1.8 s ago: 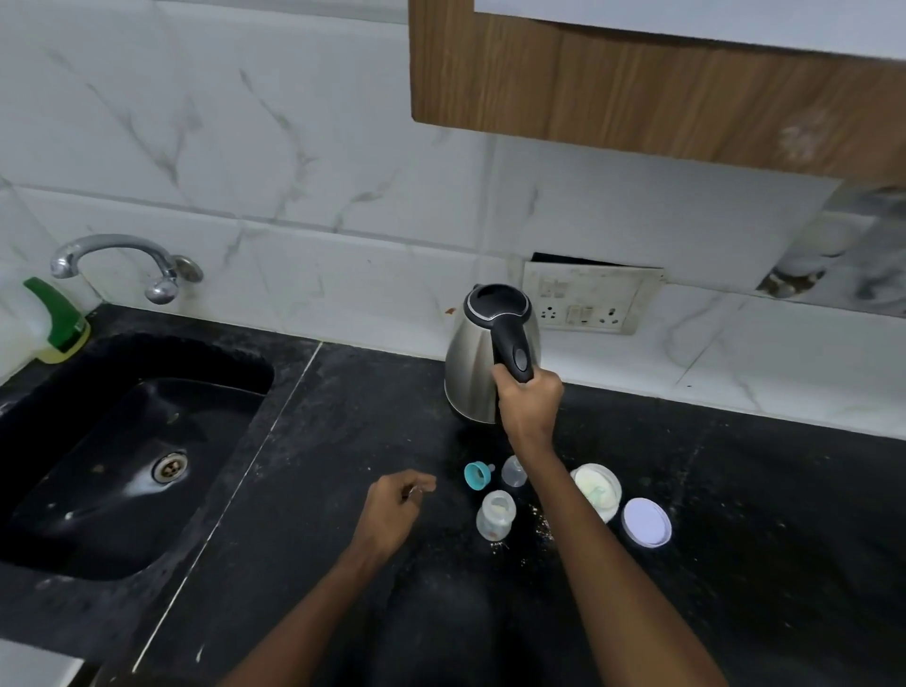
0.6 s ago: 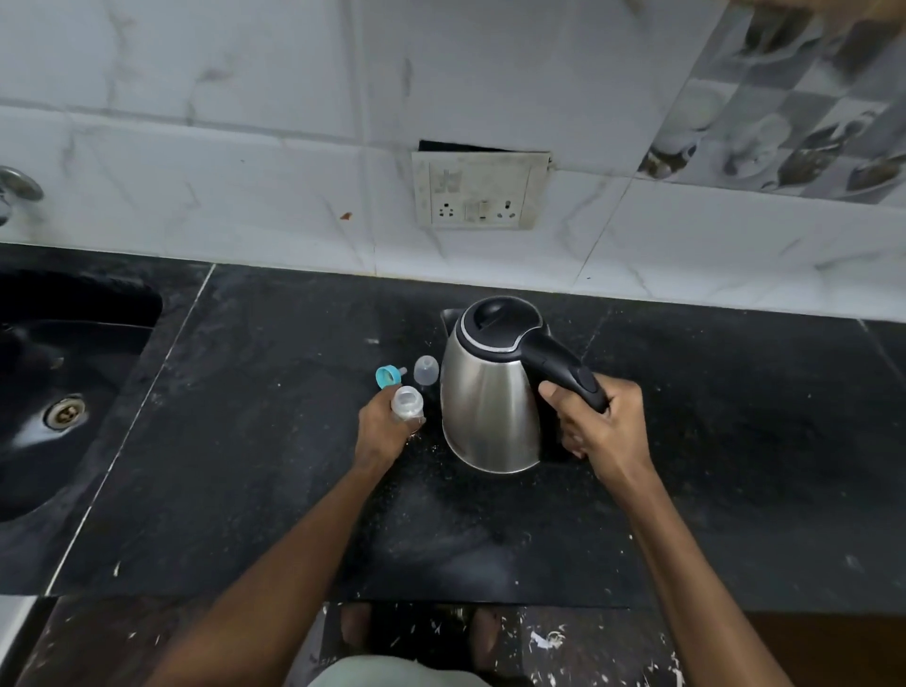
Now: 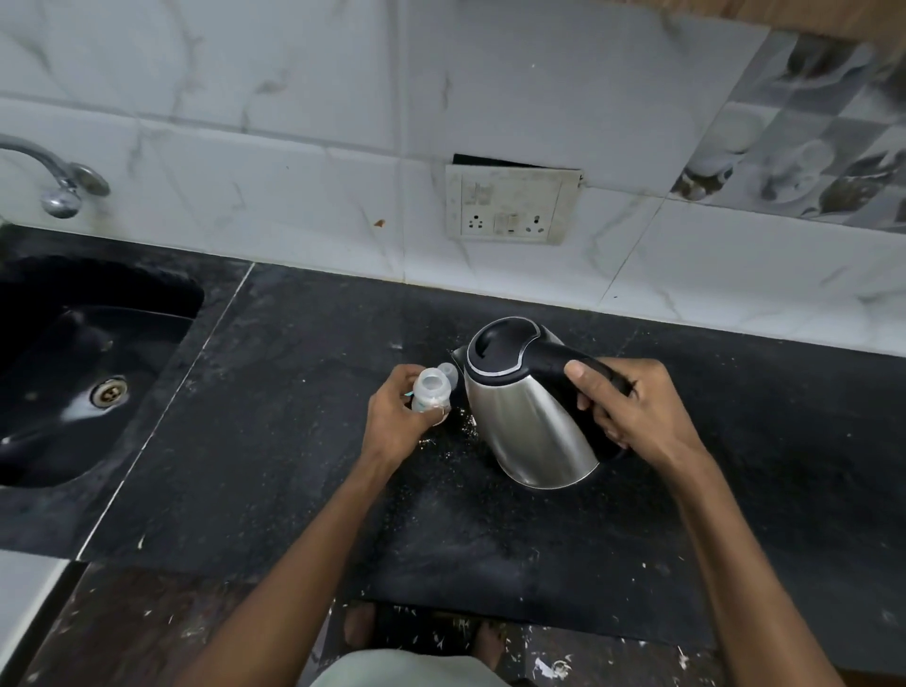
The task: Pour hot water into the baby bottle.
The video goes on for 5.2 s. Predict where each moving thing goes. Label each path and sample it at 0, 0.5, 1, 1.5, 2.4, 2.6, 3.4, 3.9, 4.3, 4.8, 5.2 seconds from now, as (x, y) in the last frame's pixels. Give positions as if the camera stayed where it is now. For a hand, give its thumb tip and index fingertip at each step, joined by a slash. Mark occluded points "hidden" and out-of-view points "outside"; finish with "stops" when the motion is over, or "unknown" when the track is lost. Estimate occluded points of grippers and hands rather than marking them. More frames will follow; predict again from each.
stainless steel electric kettle: (529, 405) (528, 404) (526, 404) (531, 402) (537, 392) (542, 391) (553, 389) (555, 389) (557, 390) (560, 387) (564, 388)
clear plastic baby bottle: (430, 394) (426, 401) (425, 403) (424, 406) (421, 408) (417, 410) (413, 416) stops
left hand: (445, 412)/(428, 378) (437, 419)/(430, 382) (437, 423)/(431, 383) (436, 427)/(428, 385) (433, 429)/(425, 389) (431, 430)/(422, 392) (427, 436)/(418, 400) stops
right hand: (571, 362)/(591, 407) (541, 346)/(579, 386) (510, 332)/(559, 373) (497, 324)/(556, 364) (498, 317)/(561, 354) (501, 316)/(564, 353) (514, 306)/(581, 345) stops

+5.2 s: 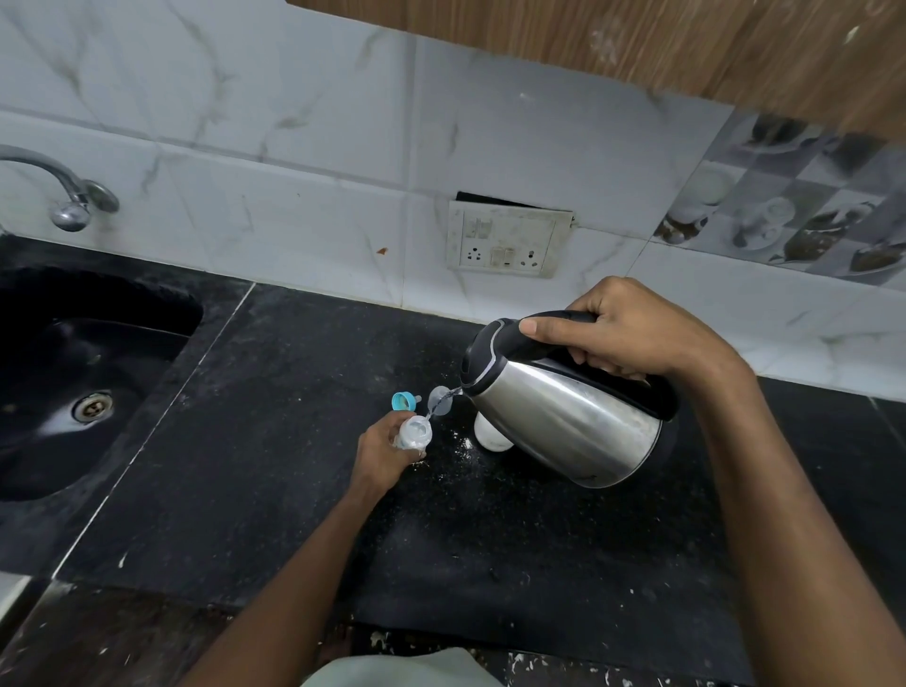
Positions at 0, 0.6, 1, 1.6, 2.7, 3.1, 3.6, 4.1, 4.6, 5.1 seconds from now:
stainless steel electric kettle: (566, 402) (567, 403) (565, 404) (568, 401) (537, 417) (527, 422) (538, 398) (512, 375) (450, 330) (394, 272)
clear plastic baby bottle: (413, 436) (413, 439) (414, 437) (416, 435) (433, 416) (431, 421) (436, 434) stops
left hand: (425, 459)/(418, 422) (422, 463)/(417, 428) (427, 460)/(420, 425) (428, 457)/(421, 422) (443, 436)/(436, 401) (442, 438)/(431, 405) (449, 451)/(438, 420) (430, 451)/(416, 401) (361, 402)/(385, 384) (317, 348)/(336, 313)
right hand: (524, 323)/(584, 361) (523, 325)/(586, 362) (521, 325)/(586, 362) (522, 322)/(586, 359) (533, 346)/(576, 386) (567, 362)/(588, 412) (610, 357)/(614, 411) (579, 327)/(582, 382) (487, 304)/(510, 330) (408, 259)/(415, 293)

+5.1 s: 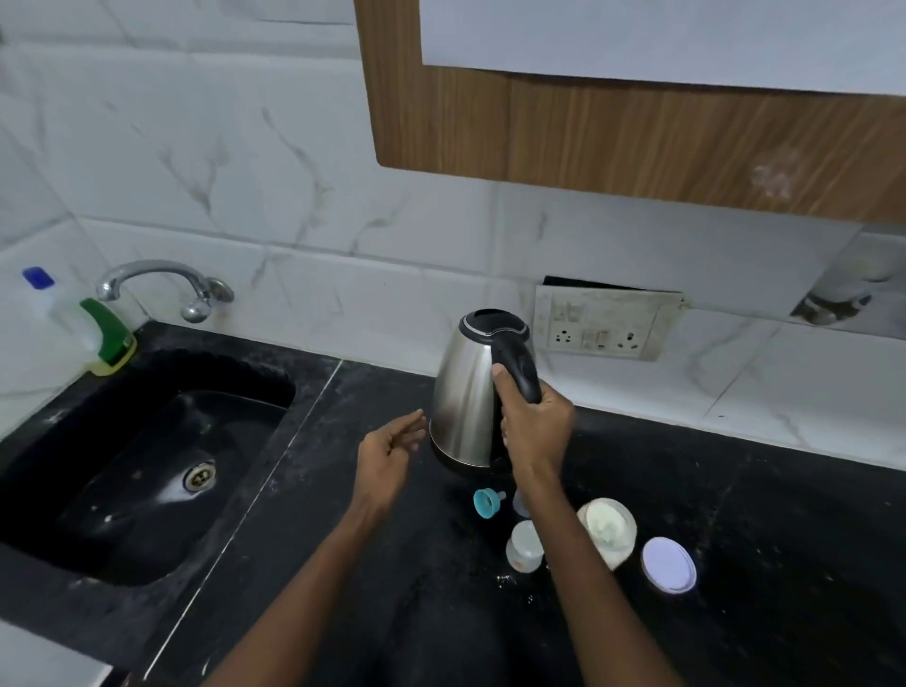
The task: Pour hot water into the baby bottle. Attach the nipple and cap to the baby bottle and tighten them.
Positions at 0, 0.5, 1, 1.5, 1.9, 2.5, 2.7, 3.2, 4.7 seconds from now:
bottle nipple with blue screw ring: (488, 501) (488, 501) (488, 501) (488, 501) (488, 501) (488, 501) (488, 501) (488, 501) (512, 491)
left hand: (398, 451)/(418, 413) (420, 417)/(433, 385) (450, 400)/(453, 385) (473, 396)/(466, 381) (475, 390)/(468, 380) (475, 388)/(468, 379) (474, 386)/(455, 370) (473, 424)/(477, 408) (512, 504)/(502, 481)
right hand: (496, 368)/(503, 405) (459, 383)/(464, 410) (449, 404)/(459, 414) (442, 414)/(455, 400) (447, 409)/(456, 398) (447, 408)/(457, 401) (439, 420)/(461, 417) (553, 451)/(553, 448) (538, 520)/(539, 478)

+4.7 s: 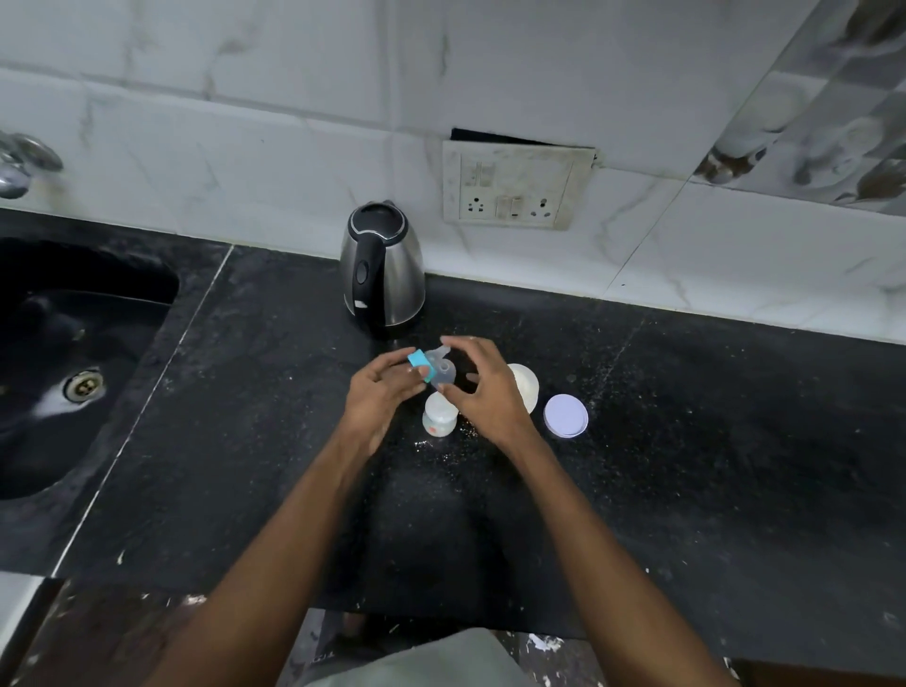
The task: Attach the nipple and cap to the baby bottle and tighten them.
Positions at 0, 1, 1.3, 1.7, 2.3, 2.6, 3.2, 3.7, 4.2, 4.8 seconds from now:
clear plastic baby bottle: (440, 415) (440, 415) (439, 416) (440, 411) (441, 410) (440, 412) (439, 407) (449, 405) (458, 403) (461, 401)
bottle nipple with blue screw ring: (423, 364) (459, 386) (453, 392) (458, 393) (456, 393) (454, 395) (448, 391) (459, 386) (467, 383) (471, 380)
left hand: (422, 375)/(414, 356) (395, 430)/(415, 396) (441, 436)/(434, 391) (461, 416)/(448, 400) (454, 439)/(446, 399) (454, 435)/(446, 401) (460, 422)/(446, 396) (465, 422)/(453, 392) (477, 420)/(464, 388) (482, 417)/(469, 381)
right hand: (446, 387)/(447, 348) (464, 405)/(447, 372) (465, 414)/(445, 380) (470, 414)/(451, 378) (467, 412)/(447, 379) (467, 414)/(444, 380) (463, 406)/(434, 380) (430, 393)/(488, 383) (479, 400)/(450, 385) (474, 414)/(452, 363)

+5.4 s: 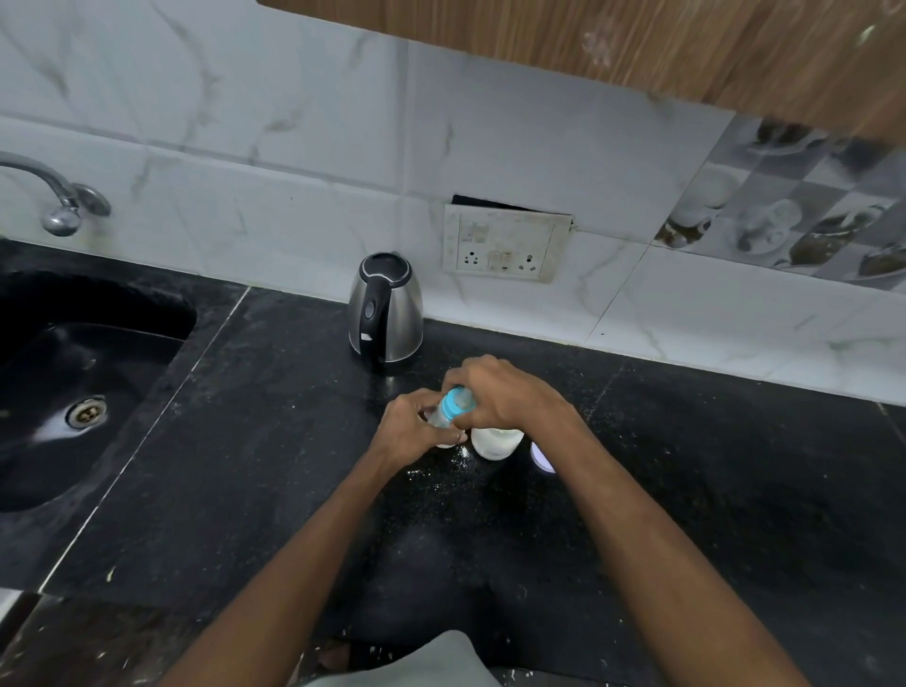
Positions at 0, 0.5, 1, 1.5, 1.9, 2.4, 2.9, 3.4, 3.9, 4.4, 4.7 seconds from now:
clear plastic baby bottle: (444, 424) (441, 430) (442, 419) (443, 413) (441, 400) (409, 414) (401, 420) (396, 435) (416, 422) (425, 422) (423, 420)
bottle nipple with blue screw ring: (457, 404) (452, 410) (453, 380) (449, 375) (451, 361) (410, 385) (401, 392) (403, 408) (422, 392) (432, 392) (430, 391)
clear plastic bottle cap: (435, 400) (435, 400) (435, 400) (435, 400) (435, 400) (435, 400) (432, 407) (426, 381) (444, 354) (438, 371) (437, 377)
left hand: (466, 439)/(459, 412) (454, 449)/(457, 416) (464, 429)/(449, 407) (463, 425)/(448, 405) (465, 406)/(450, 386) (436, 418)/(413, 391) (428, 422)/(405, 397) (420, 442)/(399, 406) (437, 435)/(423, 394) (449, 434)/(434, 391) (447, 430)/(436, 388)
right hand: (458, 424)/(450, 397) (433, 423)/(452, 397) (432, 375)/(467, 373) (426, 377)/(464, 370) (431, 357)/(466, 355) (459, 390)/(458, 373) (444, 415)/(423, 391) (424, 399)/(428, 369) (446, 374)/(450, 335) (448, 390)/(434, 344) (447, 394)/(431, 355)

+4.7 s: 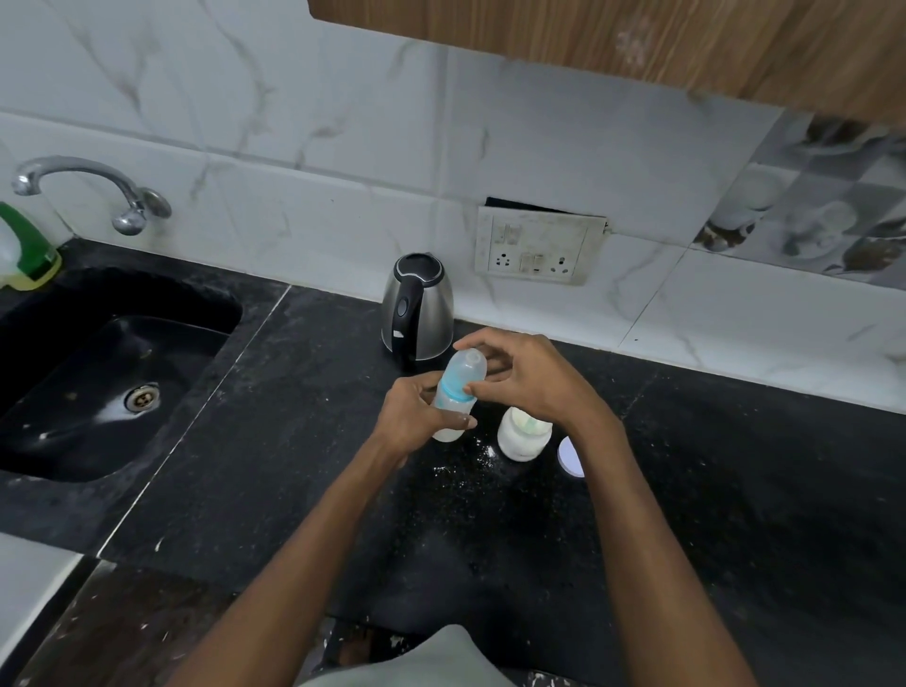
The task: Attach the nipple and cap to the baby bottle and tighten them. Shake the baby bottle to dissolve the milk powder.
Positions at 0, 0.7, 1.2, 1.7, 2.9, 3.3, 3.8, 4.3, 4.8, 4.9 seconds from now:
clear plastic baby bottle: (450, 415) (453, 409) (463, 401) (468, 386) (467, 375) (458, 362) (496, 346) (477, 354) (455, 361) (467, 354)
bottle nipple with blue screw ring: (457, 387) (462, 381) (464, 365) (471, 346) (483, 335) (492, 326) (493, 328) (494, 331) (495, 333) (505, 338)
clear plastic bottle cap: (464, 371) (469, 369) (468, 347) (473, 329) (489, 319) (503, 313) (504, 318) (505, 322) (505, 327) (515, 335)
left hand: (473, 425)/(464, 385) (478, 417)/(467, 378) (486, 405)/(474, 375) (479, 391)/(473, 357) (470, 398)/(466, 347) (420, 366)/(424, 342) (382, 368)/(403, 350) (387, 372)/(410, 357) (398, 369)/(419, 357) (397, 365)/(418, 354)
right hand: (474, 389)/(460, 350) (472, 393)/(461, 346) (472, 370)/(472, 315) (461, 370)/(477, 317) (452, 370)/(503, 286) (457, 346)/(510, 300) (506, 332)/(469, 343) (492, 340)/(474, 349) (469, 337)/(504, 325) (478, 336)/(508, 326)

